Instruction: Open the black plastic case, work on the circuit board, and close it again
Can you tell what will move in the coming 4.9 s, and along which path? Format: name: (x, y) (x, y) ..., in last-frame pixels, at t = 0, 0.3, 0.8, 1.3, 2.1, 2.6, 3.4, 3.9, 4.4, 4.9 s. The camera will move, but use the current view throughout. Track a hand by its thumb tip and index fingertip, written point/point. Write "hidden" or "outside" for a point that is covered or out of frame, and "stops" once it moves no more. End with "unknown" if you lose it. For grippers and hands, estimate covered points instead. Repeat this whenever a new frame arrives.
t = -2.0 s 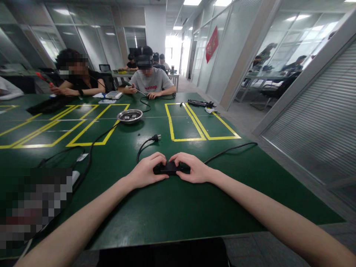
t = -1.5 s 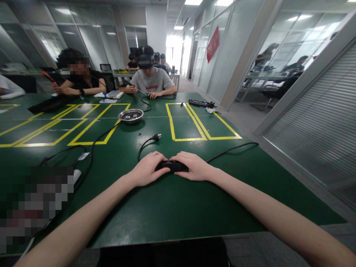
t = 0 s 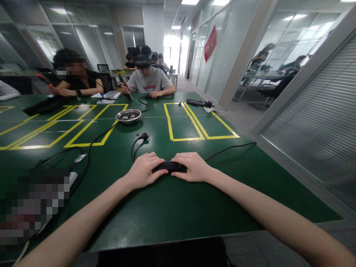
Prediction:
black plastic case base: (169, 170) (169, 168) (192, 137) (217, 134) (220, 135) (220, 136) (219, 136) (218, 136) (181, 159) (167, 182)
black plastic case cover: (169, 166) (169, 165) (192, 134) (217, 131) (221, 132) (223, 131) (223, 132) (223, 132) (182, 146) hidden
green circuit board with power cord: hidden hidden hidden hidden hidden hidden (221, 133) (223, 134) (184, 152) (173, 167)
left hand: (167, 170)/(165, 166) (168, 170)/(164, 166) (166, 172)/(172, 157) (166, 173)/(171, 161) (168, 173)/(171, 161) (168, 174)/(171, 161) (168, 174)/(171, 161) (168, 174)/(171, 162) (168, 173)/(170, 152) (169, 190)/(171, 163)
right hand: (170, 174)/(170, 166) (170, 175)/(164, 163) (192, 139)/(190, 130) (216, 133)/(219, 129) (217, 136)/(220, 129) (228, 130)/(226, 133) (215, 135)/(220, 135) (220, 134)/(225, 133) (183, 158)/(181, 151) (174, 172)/(169, 164)

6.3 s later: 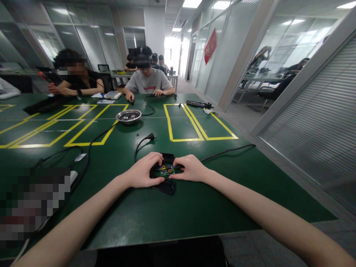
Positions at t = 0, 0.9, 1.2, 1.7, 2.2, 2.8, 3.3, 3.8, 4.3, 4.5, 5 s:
black plastic case base: (166, 187) (166, 187) (166, 187) (166, 187) (165, 179) stops
green circuit board with power cord: (166, 170) (166, 169) (165, 169) (164, 165) (163, 164) (164, 165) (165, 162) (164, 174) stops
left hand: (162, 179)/(161, 169) (163, 177)/(158, 168) (159, 172)/(156, 167) (152, 169)/(155, 165) (152, 167)/(155, 165) (152, 168)/(154, 166) (153, 166)/(155, 164) (152, 177)/(151, 174) (155, 179)/(153, 177) (156, 181)/(152, 179) (160, 178)/(154, 178)
right hand: (169, 176)/(174, 170) (172, 170)/(175, 169) (172, 170)/(175, 169) (172, 169)/(174, 166) (170, 185)/(170, 170) (171, 185)/(171, 174) (179, 162)/(180, 164) (176, 169)/(182, 174) (176, 172)/(187, 177) (176, 172)/(186, 178) (175, 172)/(177, 175)

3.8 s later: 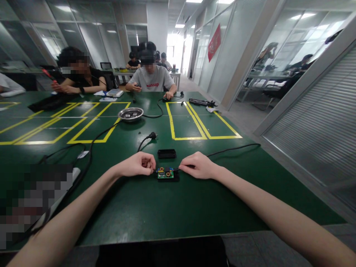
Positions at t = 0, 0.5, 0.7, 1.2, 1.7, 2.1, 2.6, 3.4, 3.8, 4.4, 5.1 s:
black plastic case base: (169, 179) (169, 179) (168, 178) (169, 177) (170, 173) (170, 174) (170, 174) (170, 175) (169, 174) (171, 172) (168, 171)
black plastic case cover: (167, 154) (167, 154) (167, 154) (167, 154) (168, 154) (167, 161) (169, 162) (170, 165) (170, 168) (171, 167) (168, 167)
left hand: (154, 175)/(153, 172) (157, 177)/(155, 175) (158, 179)/(154, 177) (162, 176)/(156, 176) (159, 169)/(166, 157) (164, 182)/(167, 154) (164, 180)/(169, 154) (164, 178)/(170, 163) (164, 179)/(170, 167) (166, 174)/(170, 165) (171, 174)/(168, 165)
right hand: (178, 168)/(184, 173) (178, 170)/(190, 176) (178, 171)/(188, 177) (177, 170)/(180, 174) (177, 164)/(171, 151) (176, 165)/(173, 164) (177, 164)/(171, 159) (178, 168)/(177, 166) (180, 173)/(176, 168) (176, 176)/(170, 165) (174, 173)/(167, 165)

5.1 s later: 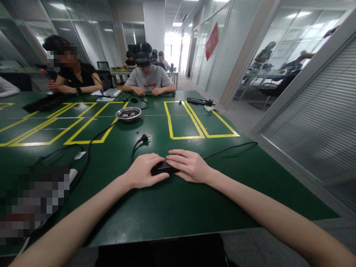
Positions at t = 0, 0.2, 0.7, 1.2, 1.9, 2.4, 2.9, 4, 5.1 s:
black plastic case base: (166, 171) (163, 168) (168, 165) (168, 165) (208, 128) (218, 133) (220, 133) (222, 135) (212, 137)
black plastic case cover: (166, 166) (162, 164) (168, 161) (168, 161) (208, 124) (218, 130) (220, 130) (228, 129) (219, 133)
green circuit board with power cord: hidden hidden hidden hidden hidden hidden hidden (226, 133) (217, 134)
left hand: (169, 173)/(166, 165) (167, 167)/(164, 170) (166, 168)/(164, 161) (166, 166)/(165, 161) (167, 174)/(172, 162) stops
right hand: (172, 172)/(165, 165) (173, 168)/(164, 164) (171, 167)/(170, 162) (170, 170)/(166, 159) (207, 129)/(210, 121) (215, 133)/(219, 128) (217, 133)/(223, 129) (231, 128)/(232, 127) (213, 136)/(215, 133)

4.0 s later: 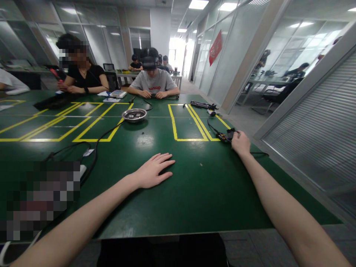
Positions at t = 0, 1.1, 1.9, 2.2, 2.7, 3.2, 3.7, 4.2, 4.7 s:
black plastic case base: (225, 139) (215, 140) (177, 179) (177, 179) (177, 179) (177, 179) (172, 171) stops
black plastic case cover: (231, 133) (223, 137) (173, 156) (171, 154) stops
green circuit board with power cord: (229, 136) (220, 138) (183, 160) (181, 163) (171, 165) (174, 174) (171, 168) stops
right hand: (234, 132)/(234, 131) (216, 139)/(218, 136) (184, 165)/(188, 159) (186, 163)/(191, 165) (176, 166)/(181, 167) (181, 172)/(182, 175) (180, 162)/(185, 169) (177, 164)/(181, 169) (177, 163)/(180, 168)

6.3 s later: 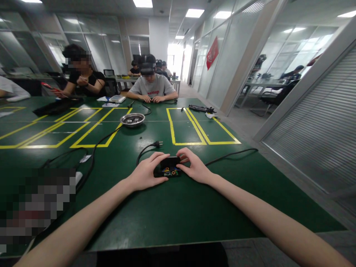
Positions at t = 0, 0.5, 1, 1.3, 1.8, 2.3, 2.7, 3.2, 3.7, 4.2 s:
black plastic case base: (171, 174) (171, 174) (171, 174) (170, 174) (170, 172) (166, 173) (171, 173) (172, 173) (174, 169) (227, 132)
black plastic case cover: (170, 162) (171, 162) (170, 164) (169, 167) (170, 168) (165, 170) (170, 168) (171, 169) (173, 165) (227, 129)
left hand: (165, 179)/(171, 156) (166, 178)/(171, 159) (166, 179)/(171, 160) (165, 179)/(171, 164) (168, 175)/(170, 165) (172, 177)/(170, 169) (170, 176)/(166, 169) (170, 176)/(169, 170) (168, 171)/(171, 159) (169, 179)/(173, 166)
right hand: (178, 165)/(174, 157) (177, 165)/(172, 161) (176, 163)/(174, 162) (176, 169)/(176, 168) (175, 174)/(171, 168) (174, 177)/(169, 177) (173, 177)/(171, 166) (174, 175)/(174, 170) (174, 173)/(167, 159) (224, 129)/(227, 124)

